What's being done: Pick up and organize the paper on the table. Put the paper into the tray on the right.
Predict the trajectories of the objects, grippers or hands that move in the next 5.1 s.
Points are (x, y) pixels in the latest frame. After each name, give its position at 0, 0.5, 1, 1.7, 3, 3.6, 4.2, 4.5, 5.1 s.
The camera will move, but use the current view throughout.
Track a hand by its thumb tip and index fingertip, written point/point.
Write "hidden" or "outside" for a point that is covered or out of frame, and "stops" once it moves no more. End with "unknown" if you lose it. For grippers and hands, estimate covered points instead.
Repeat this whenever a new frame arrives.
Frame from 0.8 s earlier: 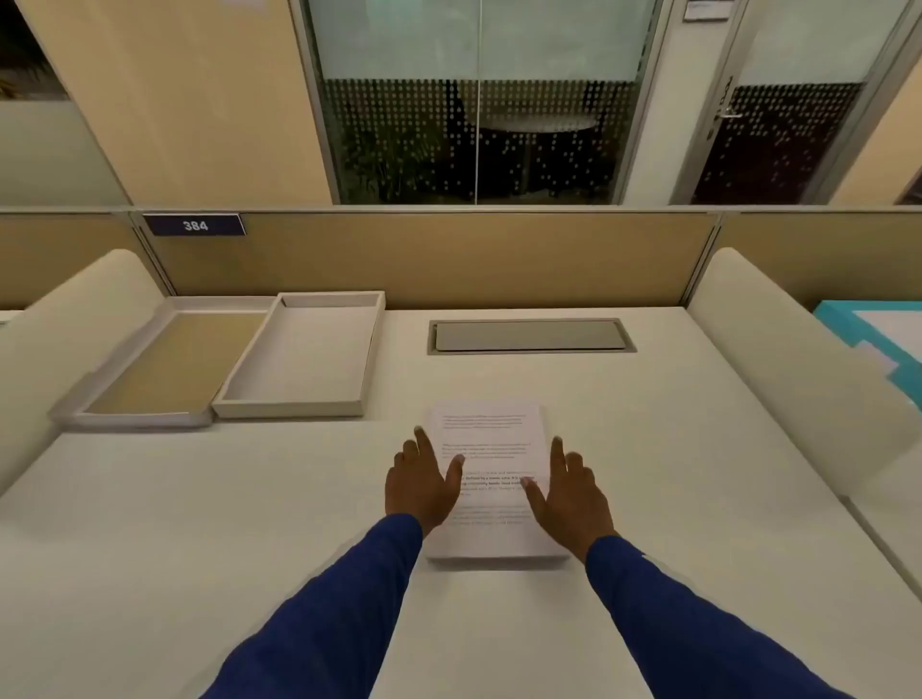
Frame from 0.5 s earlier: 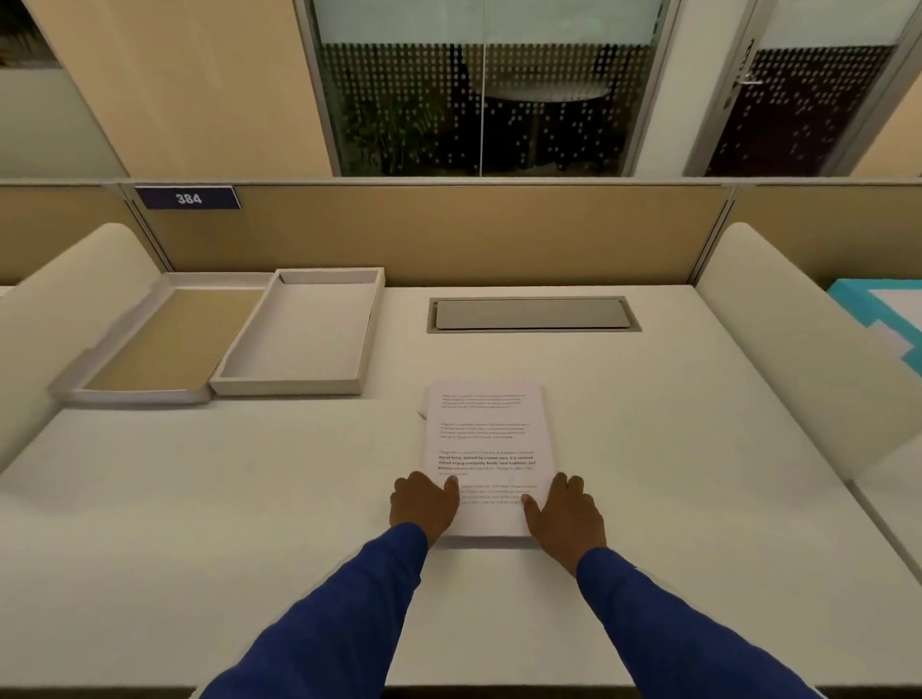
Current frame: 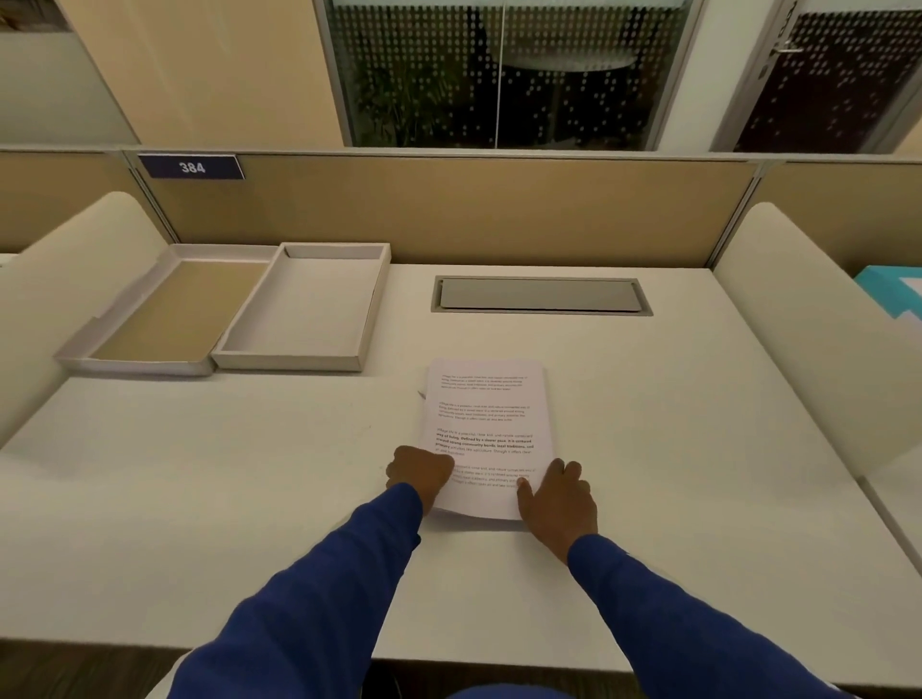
stack of printed white paper: (487, 435) (491, 434) (489, 434) (497, 428) (488, 397) (483, 392) (486, 389) (488, 398) (478, 383)
left hand: (446, 466)/(431, 466) (456, 453)/(441, 452) (449, 431)/(425, 441) (457, 439)/(460, 418) (431, 368)/(423, 344) (415, 341)/(415, 331) (423, 344)/(423, 336) (428, 401)/(427, 370) (428, 411)/(423, 392)
right hand: (523, 477)/(551, 474) (523, 477)/(550, 472) (524, 476)/(552, 468) (542, 426)/(535, 440) (543, 394)/(546, 365) (556, 365)/(554, 348) (548, 370)/(555, 350) (535, 406)/(544, 380) (522, 412)/(525, 388)

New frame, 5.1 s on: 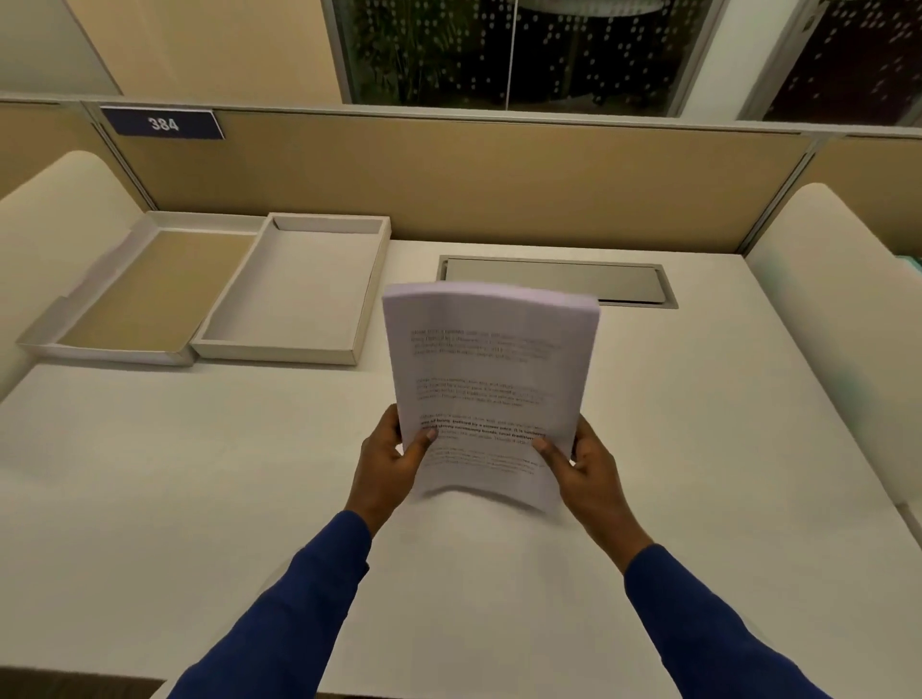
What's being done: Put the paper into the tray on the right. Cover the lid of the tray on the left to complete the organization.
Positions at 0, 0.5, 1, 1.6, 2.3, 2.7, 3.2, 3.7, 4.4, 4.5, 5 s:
stack of printed white paper: (488, 396) (363, 330) (306, 277) (302, 280) (287, 283) (287, 283) (287, 283) hidden hidden hidden hidden
green and white box lid with brown inside: (156, 288) (156, 288) (156, 288) (156, 288) (156, 288) (118, 271) (263, 253) (291, 285) (297, 297) stops
left hand: (430, 426)/(425, 403) (307, 354)/(307, 340) (250, 315)/(254, 304) (250, 308)/(250, 299) (139, 338)/(119, 360) (132, 343)/(85, 332) (186, 348)/(173, 301) (218, 342)/(178, 321) (196, 342)/(189, 344) (197, 347)/(189, 347) (220, 353)/(200, 326)
right hand: (537, 433)/(543, 407) (404, 336)/(413, 327) (336, 281)/(346, 282) (330, 285)/(329, 289) (355, 331)/(369, 316) (354, 348)/(368, 329) (336, 303)/(354, 308) (340, 316)/(366, 313) (341, 346)/(369, 330) (340, 358)/(369, 337) (309, 361)/(357, 330)

